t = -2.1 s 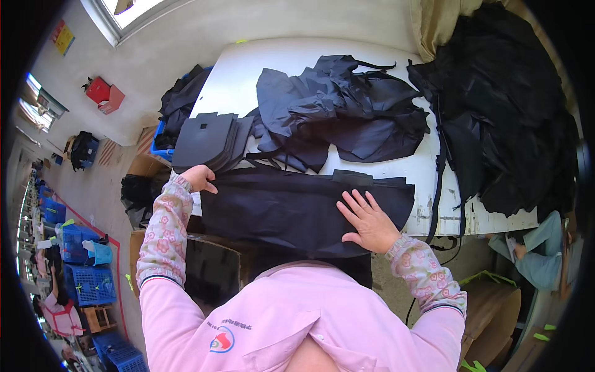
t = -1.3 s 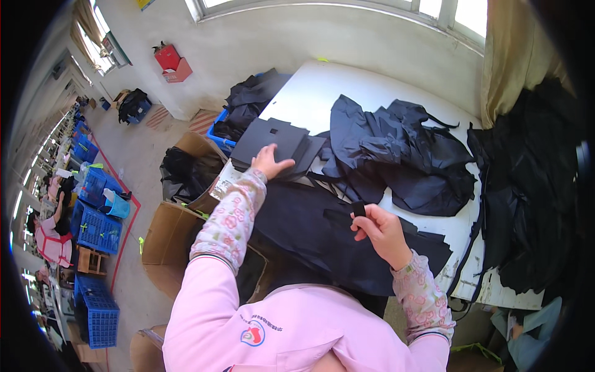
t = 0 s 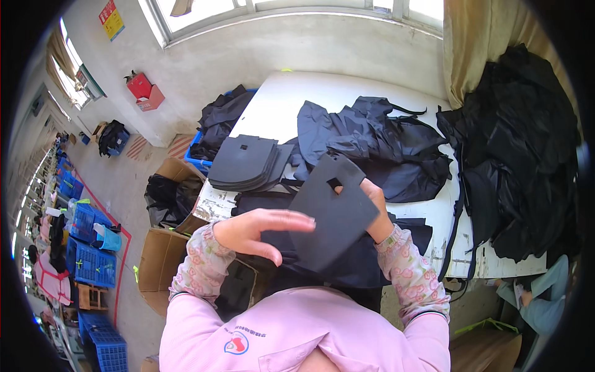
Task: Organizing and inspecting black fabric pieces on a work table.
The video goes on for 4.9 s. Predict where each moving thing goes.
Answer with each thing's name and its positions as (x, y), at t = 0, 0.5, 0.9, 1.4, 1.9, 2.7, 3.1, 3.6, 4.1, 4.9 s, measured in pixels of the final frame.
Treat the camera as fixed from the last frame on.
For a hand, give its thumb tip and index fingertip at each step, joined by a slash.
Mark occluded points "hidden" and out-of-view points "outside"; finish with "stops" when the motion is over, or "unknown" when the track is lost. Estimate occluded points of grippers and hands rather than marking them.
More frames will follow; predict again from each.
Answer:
black fabric piece with strap: (290, 244) (391, 253) (306, 230) (342, 234) stops
black foam panel with square hole: (330, 212) (327, 221) (363, 247) (369, 248) (367, 251) (370, 247) stops
black fabric piece with strap: (342, 135) (342, 135) (342, 135) (342, 135) (342, 135) (342, 135) (350, 137) (359, 105) (348, 130) (341, 170)
left hand: (289, 249)/(311, 214) (319, 205)/(323, 198) (215, 180)/(215, 180) (316, 207)/(320, 181) (360, 238)/(379, 222) (349, 171)/(353, 147) (343, 157)/(338, 151) (354, 76)/(341, 91) (343, 88)/(348, 101) (310, 146)/(311, 136)
right hand: (339, 194)/(339, 189) (341, 228)/(326, 210) (383, 227)/(377, 210) (385, 238)/(382, 210) (386, 241)/(384, 210) (386, 235)/(391, 212) (388, 231)/(392, 213) (387, 154)/(404, 117) (368, 148)/(385, 101) (380, 203)/(391, 197)

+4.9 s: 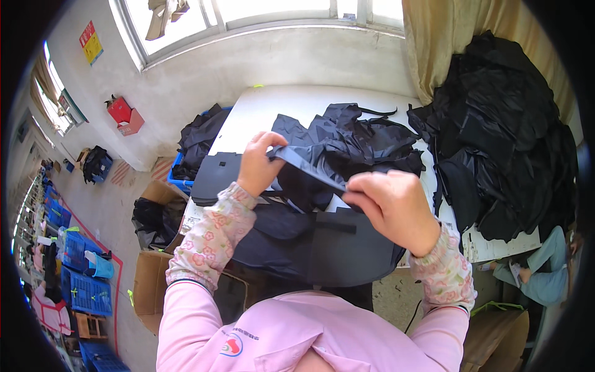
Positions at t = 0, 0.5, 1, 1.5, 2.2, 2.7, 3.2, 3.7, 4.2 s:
black fabric piece with strap: (311, 175) (286, 263) (307, 243) (305, 245) (286, 238) (287, 240) (309, 241) (294, 259) (381, 256)
black foam panel with square hole: (216, 177) (216, 177) (216, 177) (216, 177) (216, 177) (222, 176) (295, 187) (325, 233) (316, 235)
left hand: (283, 156)/(283, 147) (197, 228)/(198, 222) (237, 227)/(225, 222) (220, 220)/(215, 218) (267, 176)/(262, 172) (233, 194)/(228, 181) (257, 201)/(266, 184) (307, 247)/(310, 218) (281, 211)/(279, 205)
right hand: (349, 200)/(358, 193) (389, 302)/(389, 294) (386, 232)/(391, 220) unknown

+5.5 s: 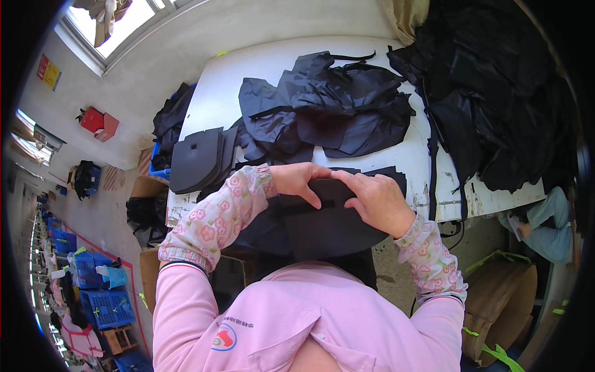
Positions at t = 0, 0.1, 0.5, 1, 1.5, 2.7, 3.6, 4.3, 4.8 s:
black fabric piece with strap: (330, 107) (330, 107) (330, 107) (332, 103) (271, 92) (225, 98) (260, 245) (292, 214) (288, 215)
left hand: (321, 210)/(341, 191) (322, 211)/(342, 191) (331, 206)/(346, 171) (329, 241)/(343, 223) (280, 100)/(281, 86) (243, 85)/(210, 44) (189, 226)/(188, 219) (220, 202)/(208, 199) (189, 192)/(187, 194)
right hand: (353, 204)/(339, 174) (354, 202)/(340, 174) (356, 187)/(351, 165) (335, 121)/(335, 112) (296, 121)/(279, 116) (271, 46)/(275, 40) (371, 292)/(372, 276) (346, 229)/(333, 195) (343, 243)/(324, 206)

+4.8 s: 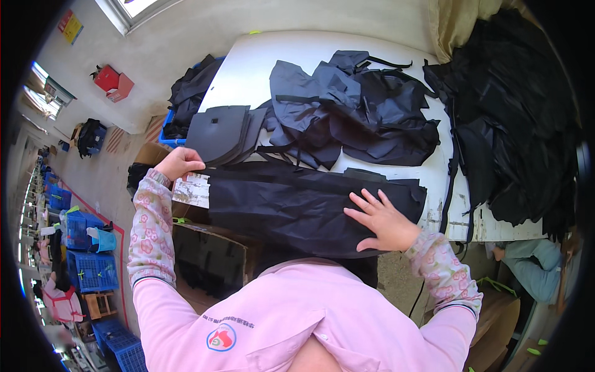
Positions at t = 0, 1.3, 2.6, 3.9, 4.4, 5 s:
black fabric piece with strap: (307, 208) (288, 209) (316, 217) (284, 218) stops
black foam panel with square hole: (215, 134) (216, 134) (304, 164) (363, 217) (356, 219) (354, 225)
left hand: (205, 166)/(203, 169) (232, 155)/(227, 139) (255, 199)/(270, 169) (215, 167)/(208, 150) (347, 206)/(363, 188) (347, 212)/(368, 195)
right hand: (359, 246)/(348, 207) (305, 186)/(304, 182) (315, 150)/(318, 149) (378, 199)/(380, 175) (376, 206)/(377, 178) (378, 208)/(378, 182)

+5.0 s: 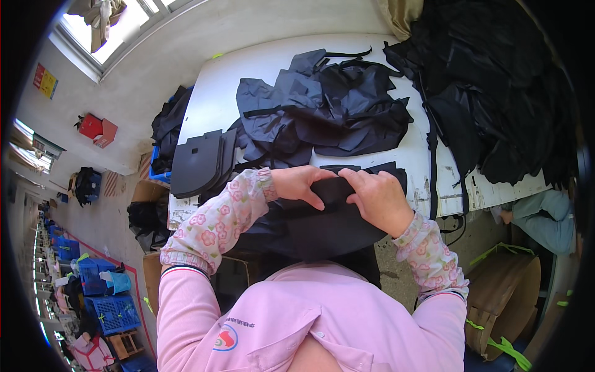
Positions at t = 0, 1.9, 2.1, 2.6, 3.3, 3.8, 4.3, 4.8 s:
black fabric piece with strap: hidden (245, 77) (258, 101) (243, 119) (277, 225) (287, 216) (289, 214) (269, 217)
left hand: (323, 209)/(343, 189) (248, 66)/(259, 53) (247, 86)/(236, 63) (269, 87)/(264, 70) (184, 200)/(185, 195) (209, 212)/(199, 214) (195, 208)/(194, 208) (208, 218)/(203, 202)
right hand: (354, 199)/(346, 174) (279, 88)/(253, 62) (287, 72)/(284, 57) (282, 97)/(257, 56) (394, 254)/(384, 243) (382, 186)/(379, 175) (352, 247)/(333, 209) (339, 226)/(322, 197)

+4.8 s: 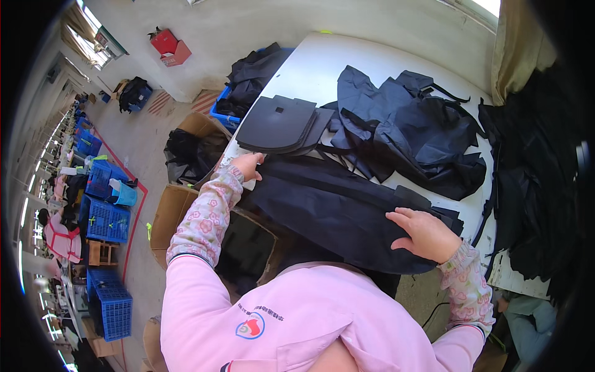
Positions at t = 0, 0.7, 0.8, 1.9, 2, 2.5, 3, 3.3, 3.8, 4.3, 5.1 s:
black fabric piece with strap: (335, 209) (331, 214) (324, 215) (361, 226) (393, 251) (421, 254) (305, 199) (351, 224) stops
black foam panel with square hole: (275, 124) (275, 124) (271, 122) (354, 162) (352, 188) (355, 201) (395, 231) (400, 234) (395, 236) (391, 238) (404, 234)
left hand: (259, 180)/(260, 162) (297, 149)/(300, 141) (286, 147)/(278, 127) (306, 183)/(323, 163) (324, 205)/(343, 166) (347, 171)/(345, 167) (220, 150)/(217, 150) (374, 196)/(388, 176) (390, 223)/(407, 215) (390, 226)/(413, 214) (369, 262)/(402, 231)
right hand: (396, 247)/(393, 214) (325, 190)/(323, 184) (333, 189)/(333, 187) (369, 159)/(369, 158) (370, 163)/(368, 161) (384, 212)/(375, 188) (419, 218)/(418, 198) (419, 226)/(423, 198) (419, 231)/(422, 202) (419, 232)/(425, 204) (453, 174)/(458, 161)

